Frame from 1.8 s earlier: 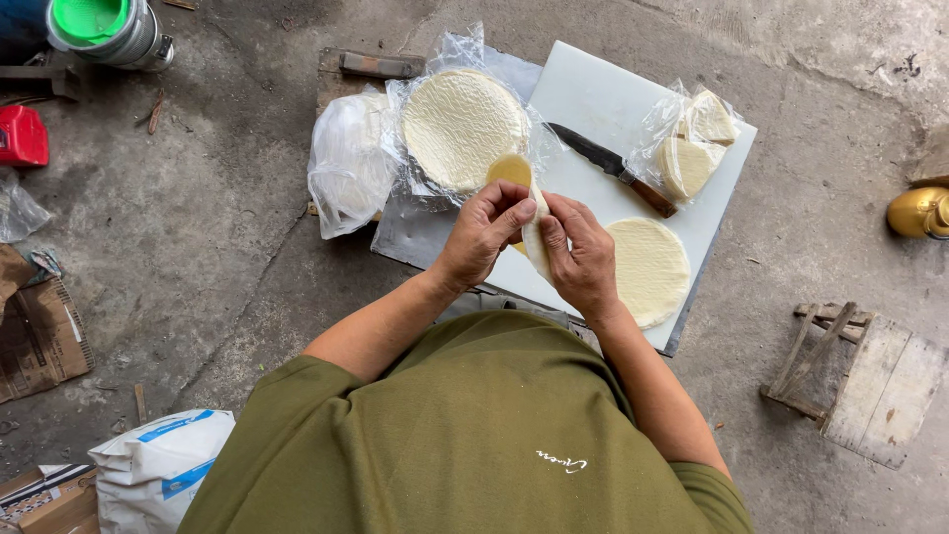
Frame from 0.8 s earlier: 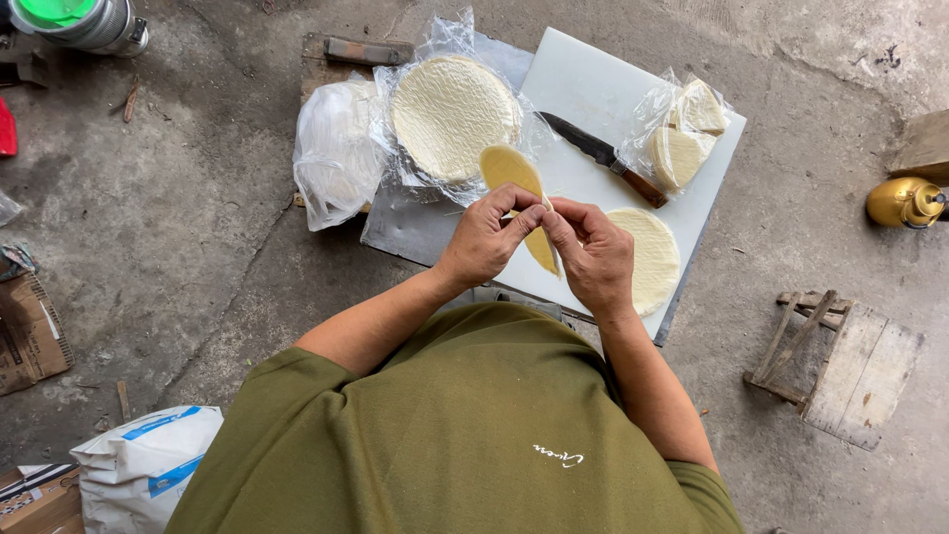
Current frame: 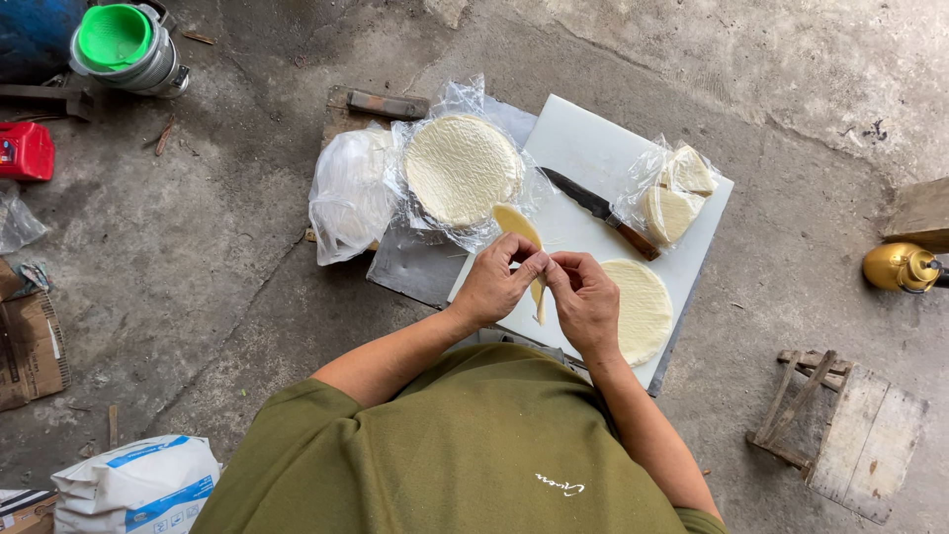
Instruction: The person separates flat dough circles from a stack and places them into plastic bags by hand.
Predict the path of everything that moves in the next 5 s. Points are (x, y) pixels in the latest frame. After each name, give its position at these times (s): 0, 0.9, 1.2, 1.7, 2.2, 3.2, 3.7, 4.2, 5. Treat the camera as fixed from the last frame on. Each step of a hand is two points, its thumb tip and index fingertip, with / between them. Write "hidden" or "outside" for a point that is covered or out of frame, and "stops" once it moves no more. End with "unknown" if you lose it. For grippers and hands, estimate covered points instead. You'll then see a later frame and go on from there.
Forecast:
thin stack of round dough wrappers: (526, 255) (535, 258) (536, 252) (540, 251) (543, 262) (547, 279) (538, 270) (540, 266) (546, 269)
left hand: (546, 259)/(537, 259) (547, 275)/(532, 269) (551, 277)/(546, 260) (557, 271)/(542, 260) (540, 254)/(541, 257) (558, 266)/(556, 272) (523, 234)/(525, 238) (530, 224)/(531, 227) (543, 249)/(544, 257)
right hand: (549, 265)/(548, 261) (560, 265)/(548, 269) (556, 271)/(548, 271) (553, 273)/(557, 271) (564, 269)/(569, 272) (579, 277)/(581, 274) (916, 304)/outside (946, 495)/outside (890, 464)/(883, 464)

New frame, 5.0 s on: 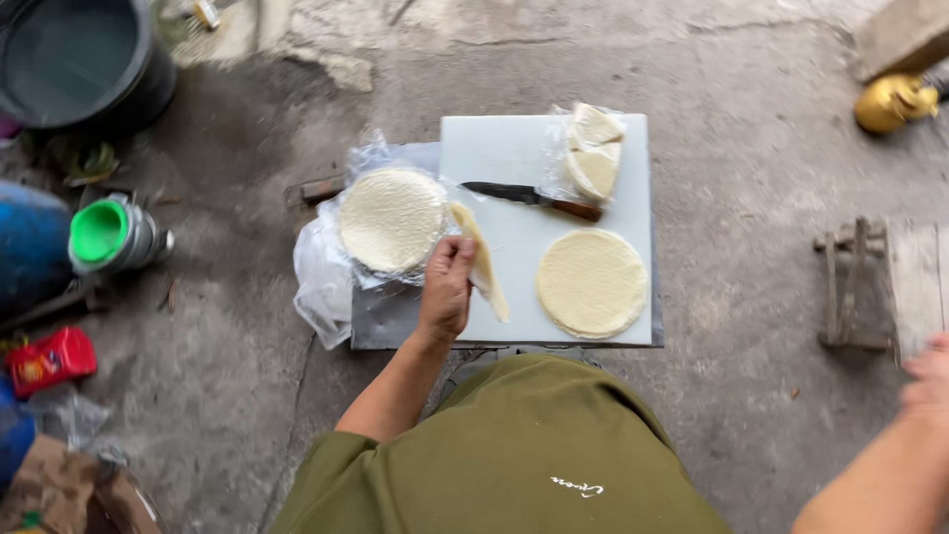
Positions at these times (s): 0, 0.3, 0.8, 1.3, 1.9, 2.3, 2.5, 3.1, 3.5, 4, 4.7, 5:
thin stack of round dough wrappers: (479, 260) (495, 234) (470, 237) (486, 256) (519, 240) (503, 248) (499, 233) (536, 239) (540, 215) (597, 238) (395, 236) (392, 239)
single round dough wrapper: hidden hidden hidden hidden (465, 262) (466, 266) (453, 226) (493, 209) (511, 241) (458, 226) (315, 290) (391, 286)
left hand: (466, 244)/(473, 250) (481, 247)/(488, 251) (441, 247)/(451, 244) (457, 243)/(459, 236) (449, 244)/(454, 249) (463, 232)/(466, 230) (456, 224)/(465, 228) (451, 201)/(458, 205) (500, 218)/(519, 225) (407, 217)/(420, 205) (295, 283)/(304, 269) (349, 284)/(359, 268)
right hand: (900, 274)/(899, 277) (512, 268)/(521, 228) (471, 240)/(463, 237) (470, 244)/(475, 242) (502, 230)/(501, 237) (499, 247)/(499, 251) (523, 237)/(519, 230) (589, 202)/(575, 193) (595, 207)/(580, 196) (661, 213)/(649, 190) (428, 206)/(432, 194) (447, 252)/(428, 254)

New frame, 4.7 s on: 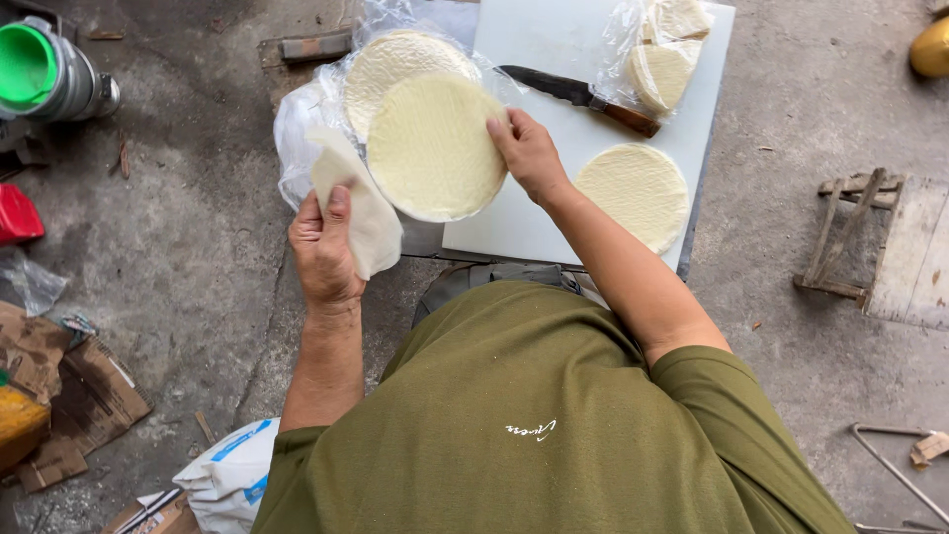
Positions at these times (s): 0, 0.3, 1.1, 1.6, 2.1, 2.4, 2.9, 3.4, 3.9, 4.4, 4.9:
single round dough wrapper: (360, 208) (443, 214) (625, 210) (708, 221) (644, 195) (645, 194) (640, 197) (653, 203) (673, 209) stops
left hand: (336, 195)/(347, 180) (401, 207)/(413, 189) (578, 202)/(574, 191) (589, 178)/(587, 184) (602, 179)/(598, 171) (597, 187)/(590, 170) (595, 199)/(588, 164) (608, 204)/(600, 167) (605, 213)/(592, 178) (588, 197)/(582, 178) (533, 193)/(530, 154)
right hand: (493, 120)/(496, 106) (510, 183)/(481, 179) (661, 220)/(660, 220) (718, 213)/(720, 214) (616, 233)/(620, 226) (620, 230)/(637, 215) (656, 217)/(675, 198) (665, 221)/(686, 205) (682, 236)/(704, 223) (698, 256)/(709, 246) (677, 268)/(689, 258)

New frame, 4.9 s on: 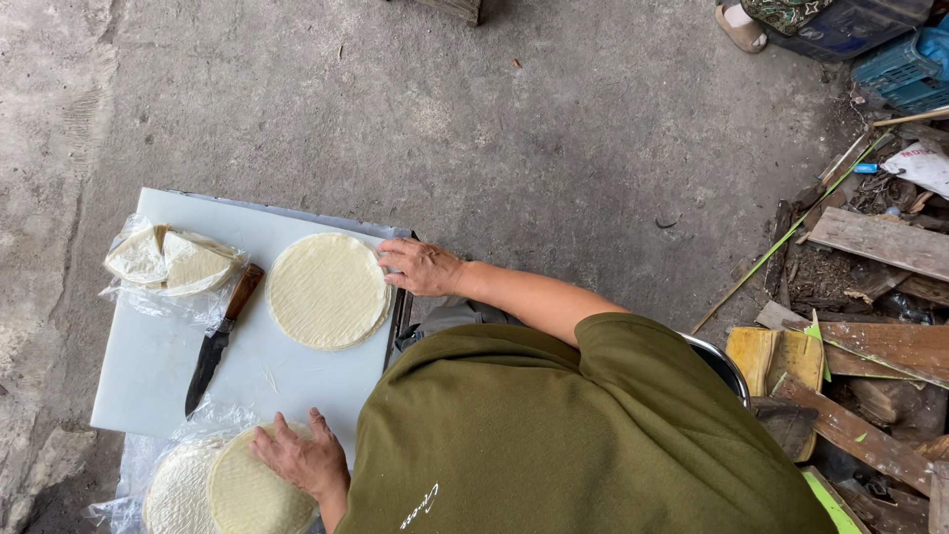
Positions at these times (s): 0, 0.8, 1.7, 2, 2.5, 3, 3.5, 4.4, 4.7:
left hand: (313, 410)/(274, 415) (308, 430)/(263, 438) (306, 434)/(264, 446) (305, 432)/(265, 444) (306, 429)/(264, 443) (314, 419)/(266, 438) (324, 383)/(299, 389) (319, 334)/(311, 334) (321, 334)/(314, 334)
right hand: (389, 281)/(382, 264) (385, 279)/(383, 268) (382, 275)/(380, 267) (381, 272)/(380, 264) (379, 265)/(381, 261) (378, 249)/(385, 245) (360, 244)/(356, 226) stops

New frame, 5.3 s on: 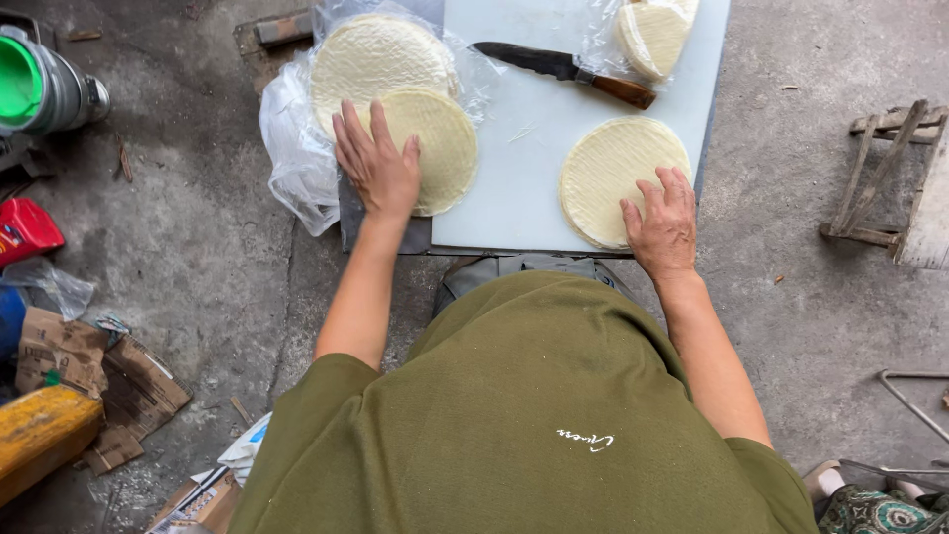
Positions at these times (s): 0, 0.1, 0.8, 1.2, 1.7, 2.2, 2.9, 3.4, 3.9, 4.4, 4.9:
thin stack of round dough wrappers: (415, 150) (413, 150) (472, 203) (459, 195) (494, 211) (500, 203) (506, 214) (481, 210) (441, 197) (328, 167) (344, 179)
single round dough wrapper: hidden hidden hidden hidden hidden hidden (551, 179) (600, 187) (602, 190) (712, 146) (605, 183)
left hand: (419, 141)/(378, 102) (415, 135)/(371, 86) (473, 202)/(482, 192) (486, 200)/(492, 199) (509, 204)/(509, 202) (504, 180)/(520, 170) (532, 204)/(520, 202) (459, 192)/(453, 176) (396, 174)/(385, 165) (328, 165)/(314, 141) (341, 178)/(330, 156)
right hand: (623, 206)/(640, 187) (608, 201)/(622, 184) (496, 198)/(499, 156) (489, 228)/(493, 171) (531, 206)/(521, 188) (541, 196)/(533, 177) (554, 189)/(553, 173) (642, 158)/(633, 156) (668, 167)/(661, 160) (675, 156)/(682, 174) (587, 221)/(582, 206)

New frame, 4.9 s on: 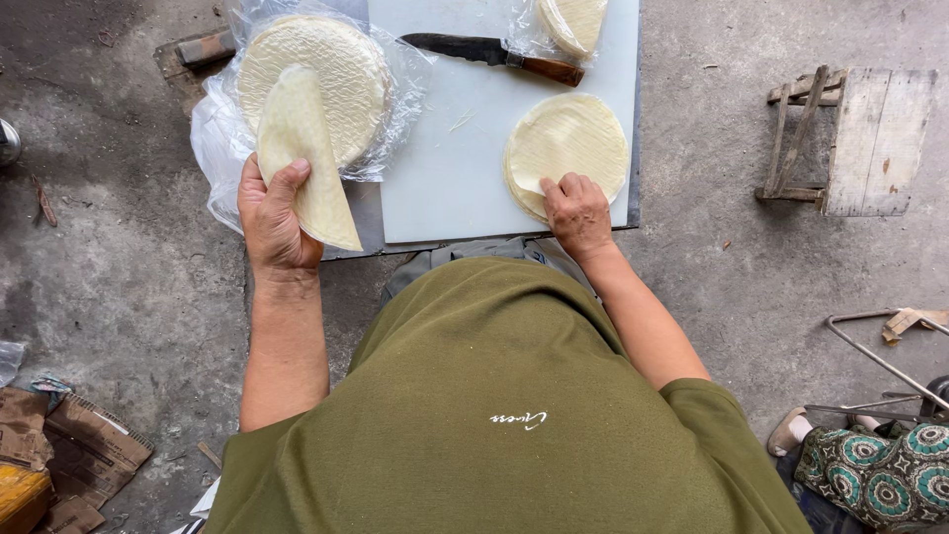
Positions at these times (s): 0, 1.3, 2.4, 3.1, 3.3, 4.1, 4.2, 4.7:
thin stack of round dough wrappers: (305, 156) (468, 172) (473, 162) (471, 158) (482, 170) (498, 189) (499, 192) (547, 160)
single round dough wrapper: hidden hidden hidden hidden hidden (478, 192) (472, 176) (418, 176)
left hand: (300, 163)/(285, 141) (446, 168)/(464, 173) (468, 182)/(476, 185) (487, 192)/(481, 181) (485, 188)/(478, 171) (480, 147)/(488, 138) (483, 137)/(493, 136) (345, 134)/(361, 144)
right hand: (551, 193)/(545, 178) (491, 193)/(482, 175) (487, 207)/(490, 183) (496, 196)/(490, 187) (509, 185)/(504, 180) (504, 167)/(502, 167) (508, 166)/(506, 170) (601, 122)/(582, 110)

